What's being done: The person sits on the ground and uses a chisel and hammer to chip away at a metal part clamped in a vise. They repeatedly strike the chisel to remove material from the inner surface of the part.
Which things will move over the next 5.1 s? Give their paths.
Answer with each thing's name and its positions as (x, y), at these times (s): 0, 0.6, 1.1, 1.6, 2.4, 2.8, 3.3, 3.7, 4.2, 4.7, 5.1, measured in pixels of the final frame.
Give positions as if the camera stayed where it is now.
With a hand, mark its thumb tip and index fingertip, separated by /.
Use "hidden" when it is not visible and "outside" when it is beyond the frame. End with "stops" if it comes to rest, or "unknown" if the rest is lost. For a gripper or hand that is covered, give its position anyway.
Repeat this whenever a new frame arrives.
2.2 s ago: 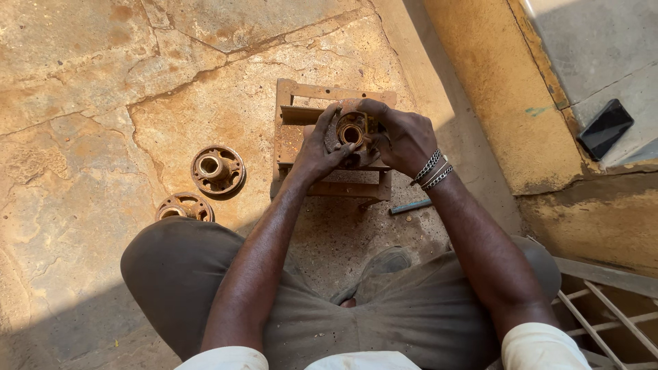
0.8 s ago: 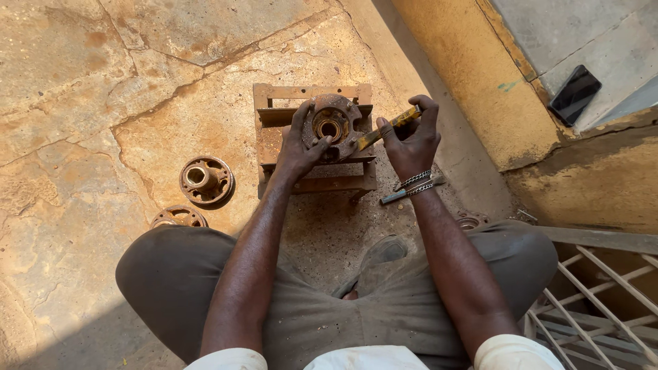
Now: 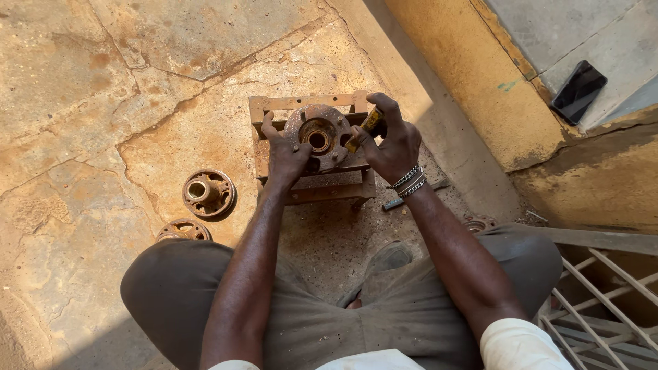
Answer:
yellow steel chisel: (366, 125) (359, 123) (341, 136) (361, 129) (362, 123) (352, 140) (361, 138) (356, 136) (355, 134) (361, 131) (348, 134)
rusty round hub with studs: (319, 138) (321, 134) (319, 136) (319, 135) (328, 132) stops
left hand: (307, 149)/(271, 114) (308, 147)/(274, 121) (309, 140)/(268, 113) (312, 142)/(271, 112) (317, 143)/(271, 109) (319, 145)/(281, 112) (318, 142)/(276, 118) (321, 144)/(287, 113) (324, 142)/(284, 126) stops
right hand: (351, 128)/(374, 96) (347, 125)/(371, 100) (330, 140)/(346, 114) (348, 133)/(375, 105) (346, 127)/(370, 100) (345, 139)/(364, 112) (350, 143)/(377, 123) (350, 137)/(367, 108) (351, 132)/(368, 112) (352, 134)/(370, 111) (346, 134)/(356, 107)

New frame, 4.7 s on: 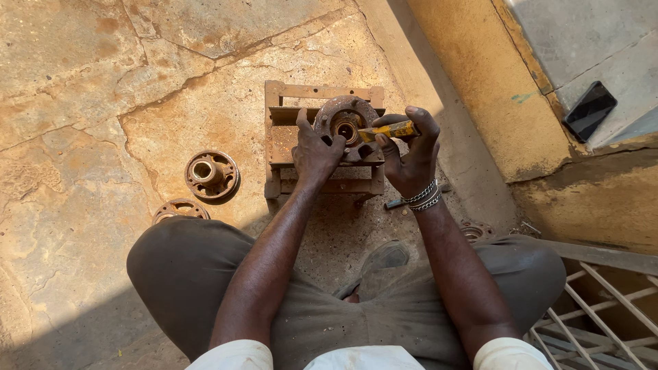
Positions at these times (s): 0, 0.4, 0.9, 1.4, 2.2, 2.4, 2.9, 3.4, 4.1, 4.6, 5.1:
yellow steel chisel: (389, 131) (373, 132) (388, 129) (399, 122) (396, 120) (383, 126) (381, 125) (394, 125) (377, 137) (374, 146) (388, 138)
left hand: (339, 138)/(300, 120) (341, 136)/(299, 119) (338, 138)/(298, 121) (339, 138)/(297, 122) (339, 137)/(297, 120) (339, 137)/(298, 120) (339, 138)/(299, 120) (338, 141)/(300, 114) (333, 138)/(293, 101) (331, 138)/(319, 105) (331, 137)/(315, 102)
right hand: (377, 133)/(401, 111) (369, 132)/(386, 106) (379, 129)/(405, 112) (387, 123)/(412, 102) (384, 120)/(411, 96) (377, 126)/(396, 97) (377, 128)/(396, 101) (386, 124)/(410, 103) (377, 137)/(383, 108) (373, 149)/(383, 125) (380, 140)/(397, 120)

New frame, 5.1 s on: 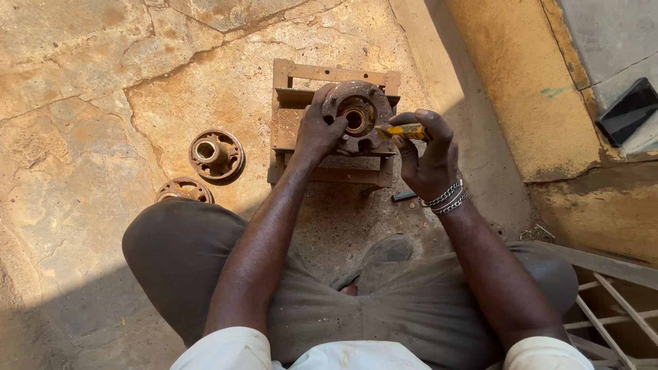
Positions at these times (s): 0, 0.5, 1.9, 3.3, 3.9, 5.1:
yellow steel chisel: (403, 131) (403, 121) (408, 117) (443, 106) (421, 120) (391, 119)
left hand: (343, 124)/(329, 85) (344, 121)/(328, 83) (349, 114)/(326, 67) (343, 119)/(330, 76) (346, 105)/(306, 81) (355, 131)/(322, 84)
right hand: (394, 133)/(415, 113) (396, 123)/(417, 100) (400, 115)/(421, 90) (430, 108)/(467, 94) (421, 117)/(449, 95) (398, 121)/(388, 102)

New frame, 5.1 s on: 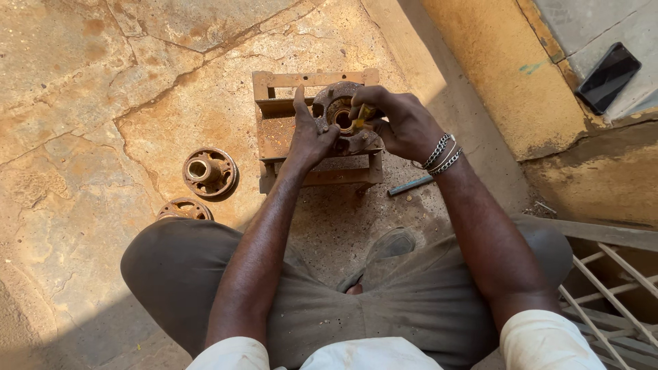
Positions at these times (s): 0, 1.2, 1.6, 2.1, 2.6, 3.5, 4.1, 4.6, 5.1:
yellow steel chisel: (364, 114) (382, 107) (362, 118) (400, 115) (422, 155) (384, 153) (391, 137) (405, 134) (388, 143)
left hand: (337, 131)/(298, 88) (337, 130)/(297, 87) (337, 129)/(298, 86) (334, 130)/(310, 82) (333, 127)/(313, 80) (335, 124)/(309, 86) (335, 126)/(300, 87) (334, 128)/(305, 93) (333, 128)/(306, 92)
right hand: (373, 116)/(358, 98) (377, 111)/(387, 92) (367, 124)/(362, 98) (391, 115)/(419, 94) (411, 146)/(441, 148) (382, 144)/(390, 143) (397, 133)/(408, 123) (410, 123)/(399, 124) (398, 131)/(391, 136)

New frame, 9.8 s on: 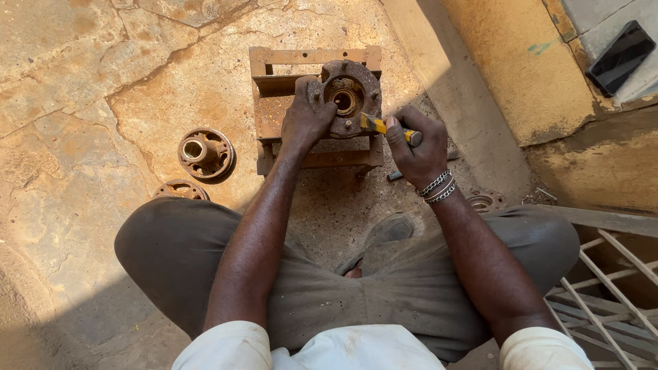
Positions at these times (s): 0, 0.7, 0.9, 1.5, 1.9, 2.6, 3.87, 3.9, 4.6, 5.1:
yellow steel chisel: (391, 131) (402, 121) (392, 138) (384, 130) (399, 123) (389, 134) (390, 129) (398, 126) (397, 120) (402, 129)
rusty round hub with studs: (344, 98) (344, 98) (346, 111) (339, 102) (340, 102) (339, 102) (342, 100) (342, 100) (342, 99) (343, 105)

